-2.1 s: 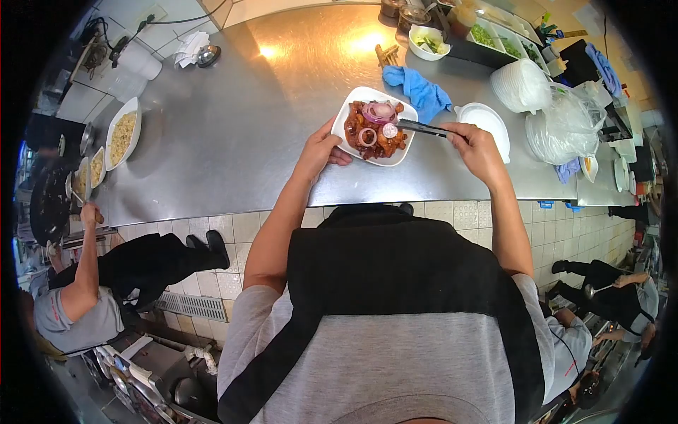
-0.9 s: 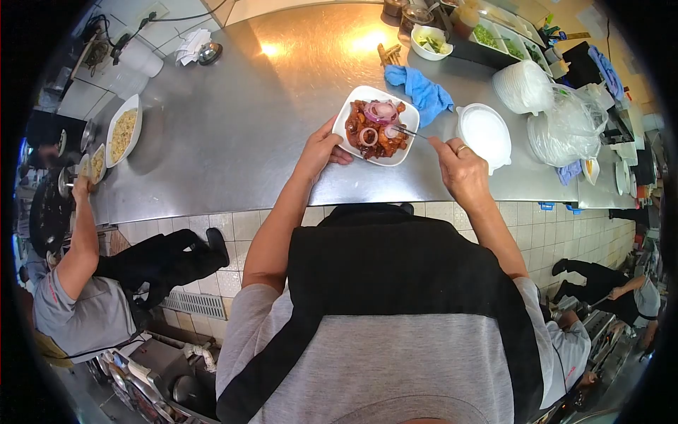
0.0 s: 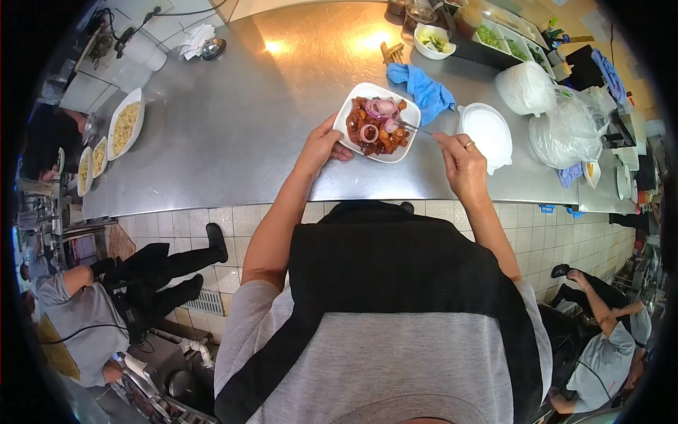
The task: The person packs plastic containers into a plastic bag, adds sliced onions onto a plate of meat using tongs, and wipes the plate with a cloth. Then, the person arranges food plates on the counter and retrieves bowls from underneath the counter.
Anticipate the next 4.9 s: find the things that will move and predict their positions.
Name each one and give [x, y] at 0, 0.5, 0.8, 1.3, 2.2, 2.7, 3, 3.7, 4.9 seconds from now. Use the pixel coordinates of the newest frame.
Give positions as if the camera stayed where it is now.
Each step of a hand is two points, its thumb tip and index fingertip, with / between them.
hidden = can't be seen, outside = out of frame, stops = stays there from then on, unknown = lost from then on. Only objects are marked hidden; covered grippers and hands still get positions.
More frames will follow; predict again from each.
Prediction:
dark metal tongs: [420, 129] [422, 128] [419, 130] [426, 125] [418, 132] [405, 147] [382, 142] [408, 111] [404, 113]
right hand: [444, 147]/[439, 138] [446, 148]/[442, 139] [449, 145]/[444, 135] [445, 139]/[446, 132] [445, 148]/[440, 137] [437, 154]/[429, 144] [411, 146]/[401, 137] [440, 121]/[433, 111] [432, 121]/[428, 113]

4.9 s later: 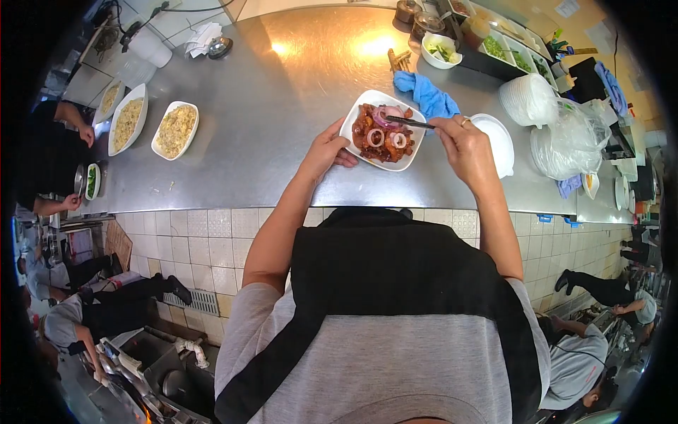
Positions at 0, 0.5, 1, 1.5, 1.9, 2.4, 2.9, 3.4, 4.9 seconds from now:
dark metal tongs: [412, 123] [412, 124] [418, 119] [398, 119] [404, 131] [407, 133] [391, 133] [415, 100] [431, 117]
right hand: [440, 132]/[436, 124] [438, 133]/[434, 125] [449, 131]/[445, 122] [427, 125]/[421, 116] [435, 136]/[430, 129] [441, 139]/[433, 129] [421, 133]/[412, 124] [437, 104]/[435, 98] [467, 126]/[456, 117]

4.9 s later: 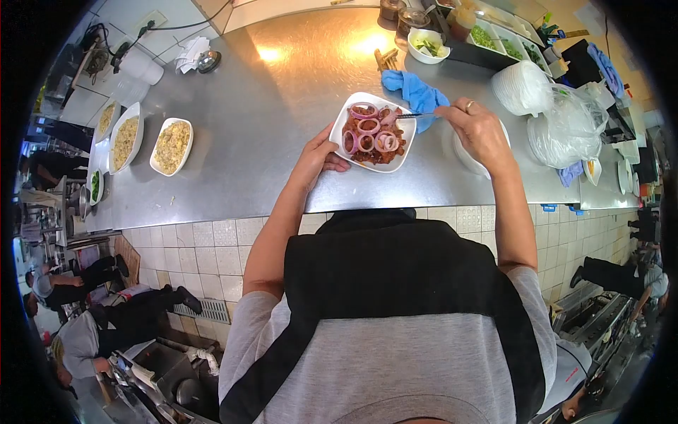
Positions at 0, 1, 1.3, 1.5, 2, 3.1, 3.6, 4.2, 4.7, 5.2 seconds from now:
dark metal tongs: [417, 116] [424, 125] [426, 123] [416, 130] [412, 129] [414, 121] [406, 130] [482, 93] hidden hidden
red onion rings: [372, 128] [372, 130] [372, 130] [371, 130] [372, 129] [369, 130] [371, 132] [398, 137] stops
right hand: [455, 122]/[443, 113] [449, 131]/[446, 124] [451, 131]/[448, 122] [441, 144]/[439, 134] [440, 140]/[436, 135] [442, 131]/[438, 123] [430, 139]/[428, 130] [507, 123]/[507, 106] [611, 99]/[611, 100] [604, 96]/[603, 88]

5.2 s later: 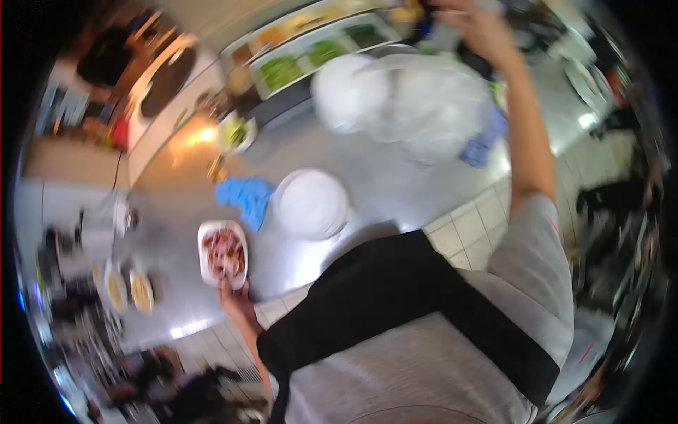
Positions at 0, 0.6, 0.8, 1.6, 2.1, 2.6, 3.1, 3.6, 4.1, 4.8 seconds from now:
square white plate of glazed meat: [224, 253] [225, 255] [228, 255] [237, 256] [237, 255] [238, 254] [244, 258] [244, 261] [246, 261] [228, 241]
bright blue cloth: [246, 198] [246, 198] [246, 198] [262, 208] [272, 219] [277, 225] [264, 214] [261, 225] [247, 216] [258, 222]
round white lidded plastic container: [310, 204] [302, 197] [307, 189] [234, 254] stops
left hand: [225, 281]/[221, 273] [223, 283]/[217, 270] [221, 283]/[215, 267] [230, 283]/[221, 266] [231, 282]/[221, 266] [232, 283]/[221, 266] [225, 278]/[224, 259] [223, 278]/[222, 257] [222, 277]/[222, 256] [212, 276]/[211, 265]
right hand: [443, 16]/[438, 3] [316, 231]/[286, 220] [298, 211]/[283, 197] [254, 225]/[254, 219] [247, 231]/[246, 225] [237, 226]/[235, 220] [229, 209]/[225, 205] [221, 242]/[217, 240] [210, 246]/[206, 244] [244, 222]/[241, 215]

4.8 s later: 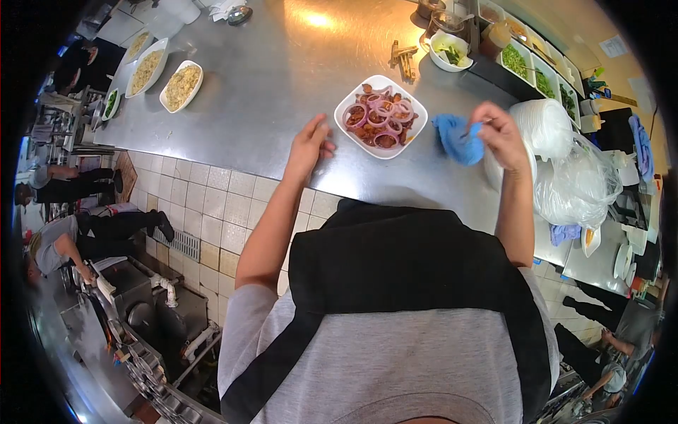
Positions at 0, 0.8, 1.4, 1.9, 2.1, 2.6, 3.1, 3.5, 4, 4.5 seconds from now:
square white plate of glazed meat: [380, 117] [385, 117] [388, 121] [389, 121] [388, 120] [387, 119] [393, 121] [393, 121] [362, 120] [315, 90]
bright blue cloth: [459, 138] [449, 154] [430, 164] [438, 161] [432, 163] [443, 155] [430, 181] [461, 146] [440, 131] [406, 144]
left hand: [329, 130]/[327, 119] [357, 142]/[362, 134] [351, 134]/[358, 115] [348, 130]/[356, 111] [350, 131]/[357, 112] [343, 120]/[344, 105] [421, 190]/[420, 180] [363, 157]/[365, 155] [358, 147]/[358, 134] [321, 115]/[316, 109]
right hand: [471, 131]/[472, 124] [385, 162]/[383, 152] [435, 156]/[418, 149] [440, 141]/[429, 132] [435, 141]/[426, 134] [457, 142]/[458, 128] [435, 182]/[434, 186] [479, 127]/[481, 126] [442, 110]/[445, 101] [398, 148]/[394, 125]

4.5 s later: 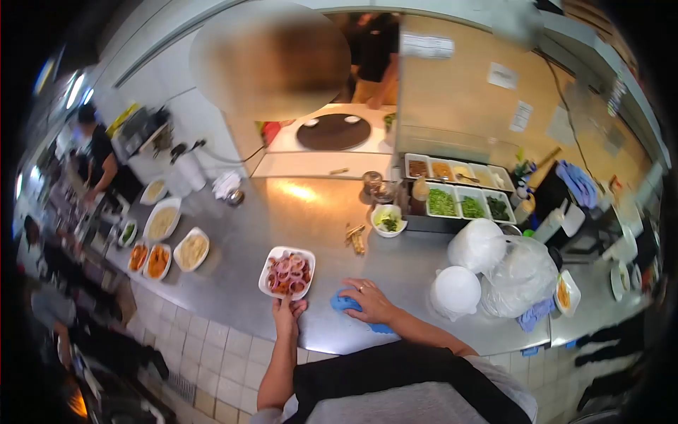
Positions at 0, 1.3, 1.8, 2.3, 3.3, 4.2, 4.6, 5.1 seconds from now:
bright blue cloth: [352, 305] [375, 285] [389, 288] [396, 264] [387, 255] [385, 263] [386, 264] [396, 273]
square white plate of orange fried food: [158, 261] [156, 262] [180, 267] [350, 307] [363, 300] stops
left hand: [294, 290]/[292, 286] [158, 274]/[159, 274] [164, 290]/[169, 286] [324, 313]/[334, 310] [337, 301]/[346, 301] stops
right hand: [349, 309]/[343, 293] [373, 281]/[373, 268] [397, 259]/[400, 257] [401, 269]/[403, 266] [377, 274]/[376, 271] [389, 286]/[389, 280] [391, 288]/[388, 288] [411, 275]/[412, 275]

